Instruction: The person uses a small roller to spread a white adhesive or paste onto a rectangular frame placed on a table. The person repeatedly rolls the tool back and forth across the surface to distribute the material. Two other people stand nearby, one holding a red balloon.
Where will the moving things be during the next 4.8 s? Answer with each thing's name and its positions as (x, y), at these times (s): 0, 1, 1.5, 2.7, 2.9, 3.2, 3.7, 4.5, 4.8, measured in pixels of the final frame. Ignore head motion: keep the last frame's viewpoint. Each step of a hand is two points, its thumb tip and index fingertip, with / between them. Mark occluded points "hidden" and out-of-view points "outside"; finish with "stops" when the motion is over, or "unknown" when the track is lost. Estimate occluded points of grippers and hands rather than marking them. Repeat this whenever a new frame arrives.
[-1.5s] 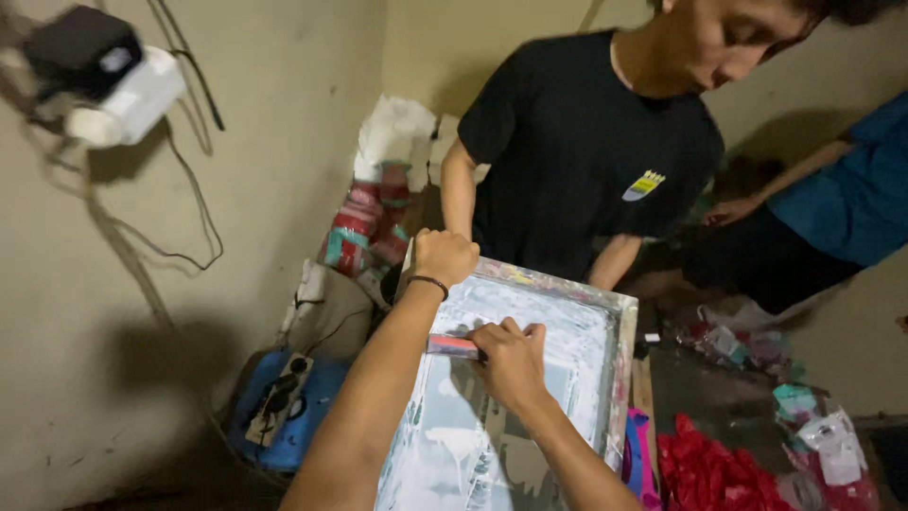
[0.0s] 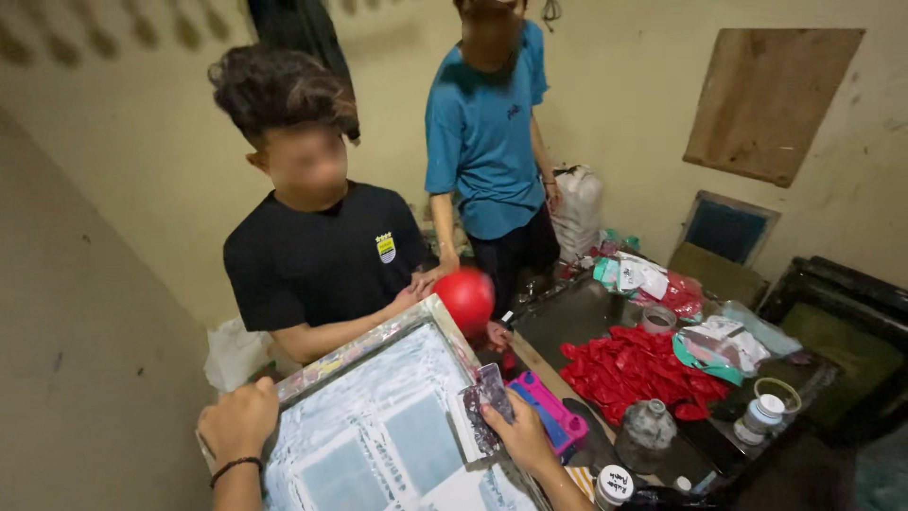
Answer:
rectangular screen-printing frame: (390, 447) (382, 451) (380, 455) (399, 494) (402, 485) (417, 496) (412, 477) (407, 475) (424, 476)
small red-edged squeegee: (482, 414) (485, 414) (489, 415) (401, 414) (401, 413) (399, 420) outside (337, 455) (338, 456)
left hand: (258, 382)/(256, 406) (265, 385)/(266, 424) (274, 377)/(272, 401) (264, 385)/(266, 408) (280, 382)/(280, 404) (307, 404)/(307, 424) (297, 391)/(299, 404) (288, 375)/(293, 393) (313, 398)/(316, 415)
right hand: (486, 407)/(485, 398) (487, 406)/(487, 402) (491, 409)/(492, 402) (420, 414)/(408, 403) (420, 418)/(414, 403) (413, 420)/(404, 411) (394, 501)/(389, 499) (359, 459)/(341, 444) (357, 452)/(344, 447)

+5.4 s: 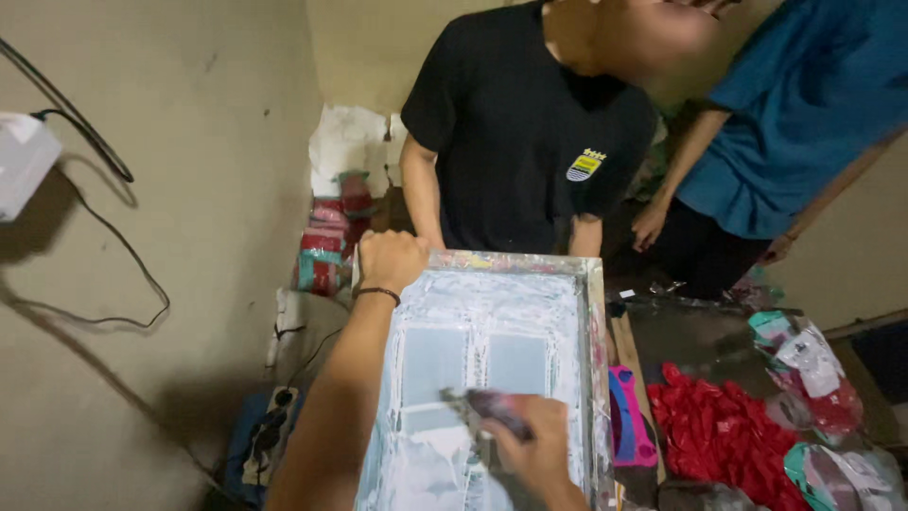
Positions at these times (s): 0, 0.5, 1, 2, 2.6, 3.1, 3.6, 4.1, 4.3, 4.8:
rectangular screen-printing frame: (475, 400) (470, 408) (466, 379) (466, 380) (468, 376) (465, 417) (470, 415) (464, 405) (463, 406) (478, 414)
small red-edged squeegee: (494, 414) (591, 401) (588, 398) (588, 393) (590, 394) (560, 449) (515, 352) (498, 352) (493, 427) (419, 460)
left hand: (418, 238)/(406, 251) (410, 241)/(381, 269) (407, 238)/(381, 248) (407, 234)/(386, 252) (403, 234)/(386, 257) (405, 232)/(389, 249) (412, 230)/(399, 248) (410, 258)/(398, 276) (410, 264)/(398, 276) (420, 242)/(415, 252)
right hand: (479, 424)/(494, 408) (598, 400)/(599, 387) (598, 397)/(596, 386) (597, 393)/(595, 379) (597, 395)/(595, 382) (566, 463)/(572, 439) (531, 368)/(527, 348) (508, 358)/(507, 350) (513, 434)/(506, 421) (450, 458)/(427, 441)

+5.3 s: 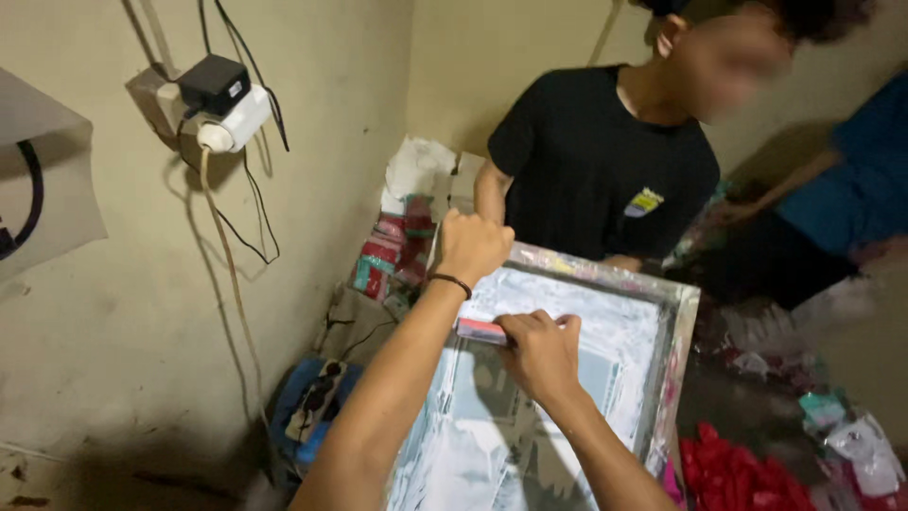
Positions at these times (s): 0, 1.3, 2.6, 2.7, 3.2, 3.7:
rectangular screen-printing frame: (525, 405) (510, 388) (515, 385) (512, 386) (512, 357) (509, 395)
small red-edged squeegee: (485, 331) (611, 404) (627, 412) (626, 412) (634, 417) (642, 420)
left hand: (509, 228)/(492, 243) (499, 233)/(469, 242) (481, 229)/(458, 247) (483, 229)/(459, 245) (465, 213)/(434, 229) (472, 220)/(446, 234)
right hand: (504, 352)/(499, 330) (604, 407)/(627, 393) (637, 408)/(645, 398) (636, 409)/(647, 398) (643, 415)/(653, 396) (651, 417)/(658, 397)

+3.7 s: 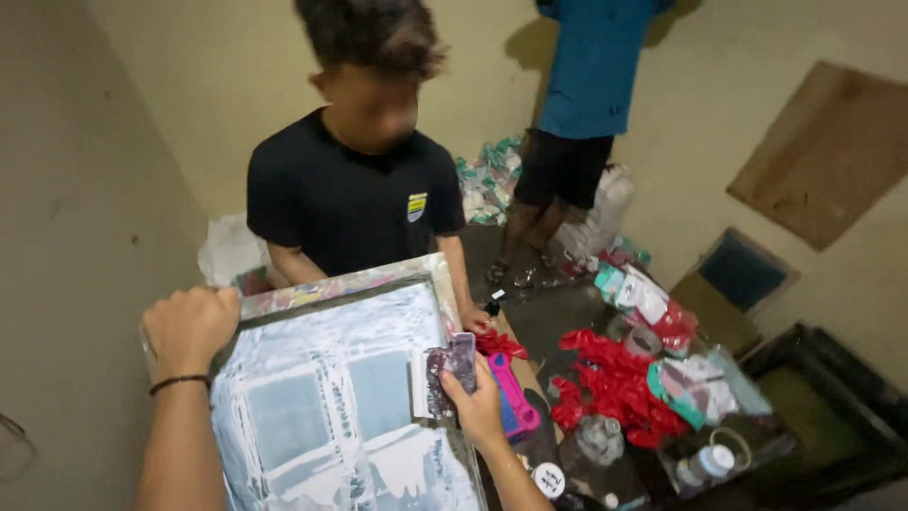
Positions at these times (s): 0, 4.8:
small red-edged squeegee: (444, 378) (452, 424)
left hand: (219, 292)/(208, 316) (235, 297)/(229, 318)
right hand: (446, 372)/(451, 352) (454, 423)/(464, 399)

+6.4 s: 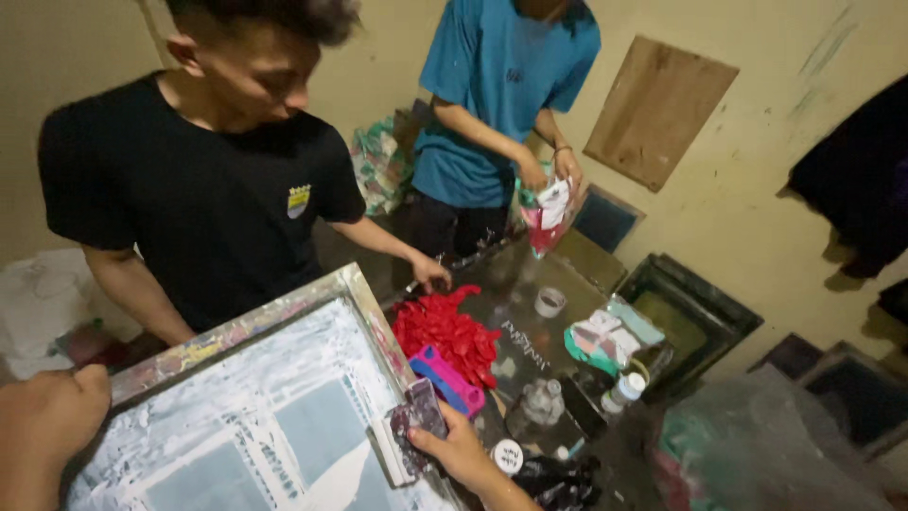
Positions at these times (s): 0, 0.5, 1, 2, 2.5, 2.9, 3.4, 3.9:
rectangular screen-printing frame: (263, 447) (261, 435) (288, 456) (304, 501) (280, 481) (301, 492) (299, 488) (292, 489)
small red-edged squeegee: (410, 433) (419, 424) (442, 389) (433, 410) (423, 430) (428, 413) (402, 430) (310, 404)
left hand: (92, 387)/(81, 388) (102, 371)/(93, 396) (116, 355)/(118, 366) (79, 355)/(87, 370) (32, 374)/(24, 405) (73, 357)/(79, 391) (88, 356)/(81, 394) (104, 346)/(100, 378)
right hand: (409, 431)/(412, 404) (419, 429)/(416, 407) (440, 396)/(446, 383) (434, 415)/(436, 399) (421, 433)/(421, 412) (428, 415)/(427, 401) (404, 445)/(397, 416) (334, 403)/(306, 388)

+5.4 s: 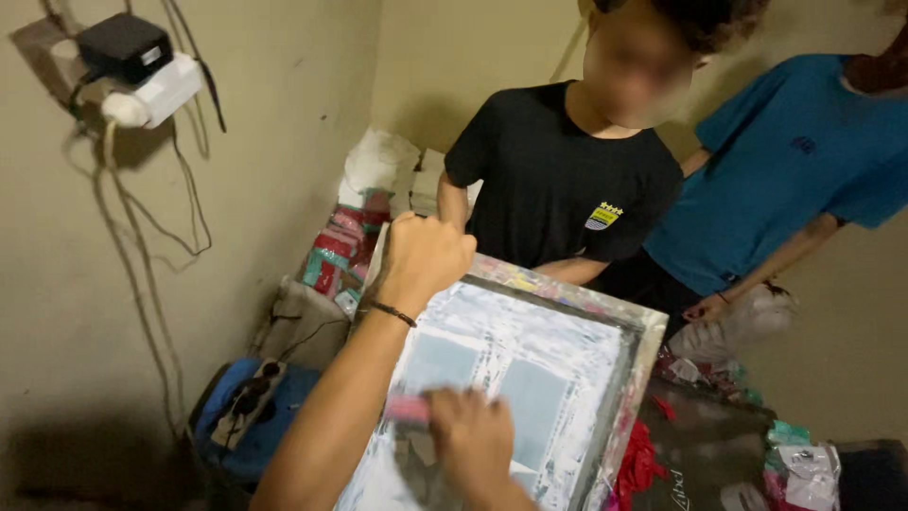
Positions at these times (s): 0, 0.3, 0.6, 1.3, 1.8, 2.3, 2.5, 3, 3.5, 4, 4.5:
rectangular screen-printing frame: (480, 419) (475, 416) (470, 404) (468, 405) (476, 400) (461, 373) (449, 368) (460, 359) (460, 422) stops
small red-edged squeegee: (411, 409) (434, 351) (452, 348) (457, 421) (578, 449) (564, 459) (559, 469) (561, 460) (570, 476) (505, 485) (511, 379)
left hand: (463, 234)/(447, 249) (462, 237)/(448, 247) (456, 248)/(444, 255) (451, 254)/(438, 260) (459, 244)/(450, 252) (430, 230)/(410, 243) (423, 228)/(404, 239) (434, 235)/(409, 248) (441, 234)/(420, 253) (439, 235)/(421, 256) (443, 242)/(421, 258)
right hand: (438, 415)/(427, 396) (454, 366)/(447, 343) (466, 362)/(458, 340) (453, 425)/(462, 408) (570, 449)/(580, 433) (562, 461)/(566, 445) (560, 469)/(567, 447) (553, 456)/(566, 438) (572, 477)/(573, 471) (512, 510)/(518, 470) (524, 404)/(520, 373)

